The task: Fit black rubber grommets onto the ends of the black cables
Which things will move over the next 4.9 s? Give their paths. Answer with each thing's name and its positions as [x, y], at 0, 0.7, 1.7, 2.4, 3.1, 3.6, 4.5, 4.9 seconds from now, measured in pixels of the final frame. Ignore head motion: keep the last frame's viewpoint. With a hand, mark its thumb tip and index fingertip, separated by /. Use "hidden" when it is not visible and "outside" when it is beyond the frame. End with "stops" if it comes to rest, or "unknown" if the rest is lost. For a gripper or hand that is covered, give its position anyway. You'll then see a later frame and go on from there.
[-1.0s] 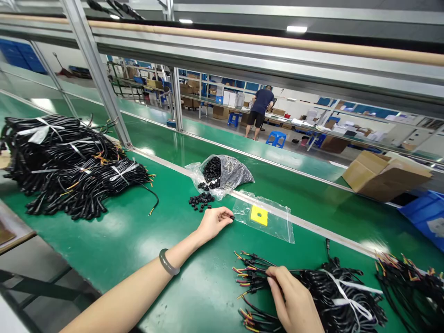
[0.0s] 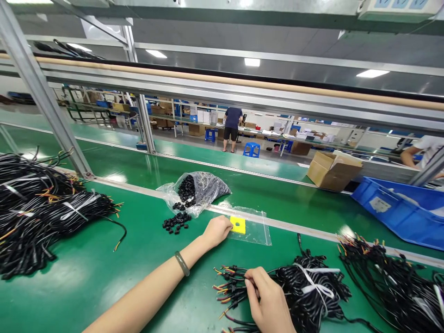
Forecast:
black rubber grommet: [228, 239] [226, 264] [227, 266] stops
black cable with stripped wire ends: [246, 277] [246, 272] [243, 275] [241, 278] stops
right hand: [250, 280]/[245, 281] [250, 279]/[246, 276] [249, 283]/[242, 275] [248, 284]/[240, 277] [247, 281]/[242, 282] [242, 283]/[236, 274] stops

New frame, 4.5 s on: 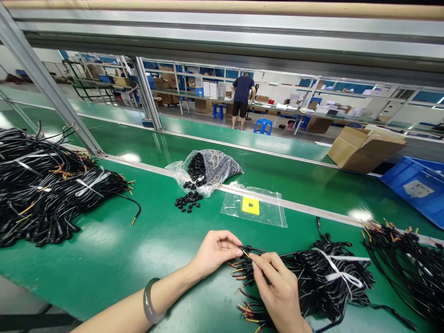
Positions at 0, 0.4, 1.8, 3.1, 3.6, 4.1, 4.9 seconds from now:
black rubber grommet: [242, 248] [243, 250] [243, 251] [248, 258] [251, 264] [252, 266] [255, 261]
left hand: [246, 254]/[240, 247] [246, 256]/[245, 249] [246, 256]/[243, 250] [250, 263]/[249, 256] [251, 266]/[252, 263] [253, 268]/[254, 265] [257, 267]/[256, 260]
right hand: [259, 264]/[250, 256] [261, 262]/[253, 255] [258, 267]/[251, 259] [263, 265]/[258, 266] [259, 266]/[254, 271] [259, 267]/[254, 274] [262, 264]/[258, 271]

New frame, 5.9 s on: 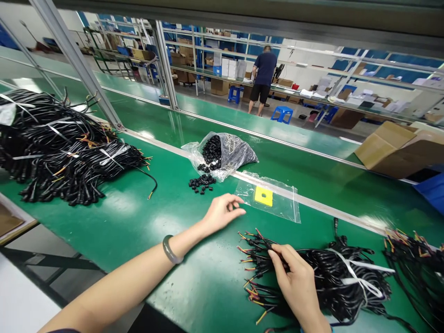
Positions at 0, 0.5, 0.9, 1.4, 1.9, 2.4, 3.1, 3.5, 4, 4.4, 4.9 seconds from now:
black rubber grommet: hidden hidden hidden [219, 187] [246, 200] [257, 196] [255, 230] [254, 234] [254, 238] [255, 239] [258, 247]
black cable with stripped wire ends: hidden hidden hidden [268, 270] [274, 251] [272, 250] [268, 250] [268, 251] [269, 253] [270, 253] [266, 254]
left hand: [244, 214]/[243, 204] [203, 186]/[206, 182] [202, 187]/[204, 184] [218, 189]/[222, 187] [245, 202]/[247, 200] [255, 198]/[257, 203] [257, 229]/[256, 226] [257, 233]/[255, 230] [257, 240]/[255, 233] [257, 243]/[256, 235] [261, 253]/[260, 245]
right hand: [272, 253]/[270, 251] [271, 256]/[267, 246] [273, 282]/[270, 288] [273, 272]/[271, 276] [278, 256]/[273, 252] [275, 254]/[269, 252] [273, 256]/[266, 252] [273, 256]/[267, 254] [273, 256]/[268, 257] [276, 256]/[270, 258] [270, 258]/[266, 258]

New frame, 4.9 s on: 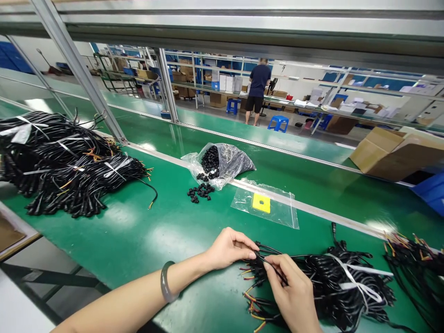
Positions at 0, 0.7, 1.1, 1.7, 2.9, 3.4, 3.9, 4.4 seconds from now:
black rubber grommet: [257, 253] [260, 262] [263, 262] [263, 258] [264, 256] hidden hidden hidden
left hand: [259, 260]/[259, 252] [261, 265]/[263, 263] [265, 264]/[267, 261] [264, 261]/[265, 258] [260, 254]/[259, 228] [202, 196]/[205, 196] [196, 199]/[201, 200] [204, 199]/[207, 198]
right hand: [269, 265]/[265, 266] [267, 266]/[263, 271] [269, 265]/[263, 270] [269, 263]/[262, 262] [271, 262]/[266, 261] [269, 266]/[265, 253] [272, 299]/[273, 304] [282, 280]/[276, 270]

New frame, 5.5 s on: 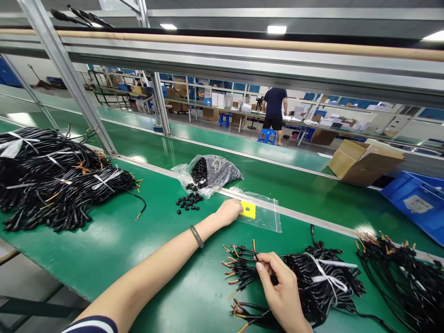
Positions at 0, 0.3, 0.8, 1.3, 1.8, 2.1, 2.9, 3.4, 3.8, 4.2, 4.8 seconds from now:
black rubber grommet: [243, 210] [245, 219] [239, 241] [239, 244] [241, 249] [245, 253] [247, 264] [249, 269] [251, 266] stops
black cable with stripped wire ends: [257, 260] [258, 258] [253, 258] [251, 261] [254, 259] [254, 261] [252, 267] [253, 271] stops
left hand: [240, 211]/[241, 216] [242, 217]/[245, 217] [240, 239]/[240, 239] [242, 242]/[240, 243] [244, 255]/[244, 247] [245, 259]/[247, 254] [247, 268]/[248, 261] [249, 273]/[250, 274] [251, 270]/[251, 265] [253, 272]/[254, 269] [252, 266]/[255, 266]
right hand: [261, 264]/[256, 263] [261, 261]/[257, 254] [259, 265]/[250, 258] [257, 271]/[248, 259] [260, 266]/[254, 261] [258, 267]/[253, 263] [256, 273]/[251, 270] [255, 272]/[250, 280] [256, 273]/[249, 266] [259, 269]/[252, 269] [258, 272]/[251, 273]

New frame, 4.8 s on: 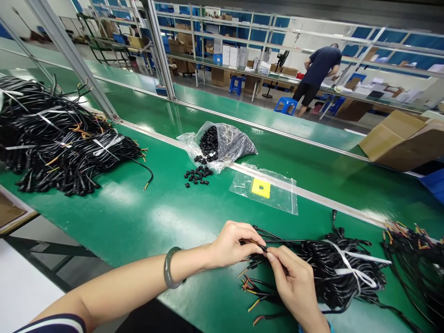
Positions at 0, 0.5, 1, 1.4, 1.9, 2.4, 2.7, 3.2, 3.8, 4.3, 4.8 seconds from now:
black rubber grommet: hidden hidden hidden hidden hidden [227, 188] [227, 185] [234, 192] [255, 187] [255, 188] [254, 229]
black cable with stripped wire ends: hidden hidden hidden hidden hidden hidden hidden [272, 257] [276, 246] [276, 245] [268, 245]
left hand: [265, 249]/[269, 248] [268, 256]/[269, 253] [262, 252]/[263, 223] [199, 182]/[199, 178] [201, 183]/[203, 180] [226, 191]/[234, 186] [228, 189]/[232, 184] [236, 197]/[236, 191] [253, 188]/[252, 194] [253, 190]/[257, 189] [257, 229]/[257, 226]
right hand: [271, 254]/[264, 254] [270, 255]/[262, 254] [273, 252]/[267, 249] [270, 251]/[267, 248] [270, 251]/[266, 246] [272, 248]/[270, 236] [265, 287]/[268, 289] [277, 264]/[272, 257] [280, 252]/[275, 245] [279, 250]/[274, 244] [272, 251]/[268, 247]

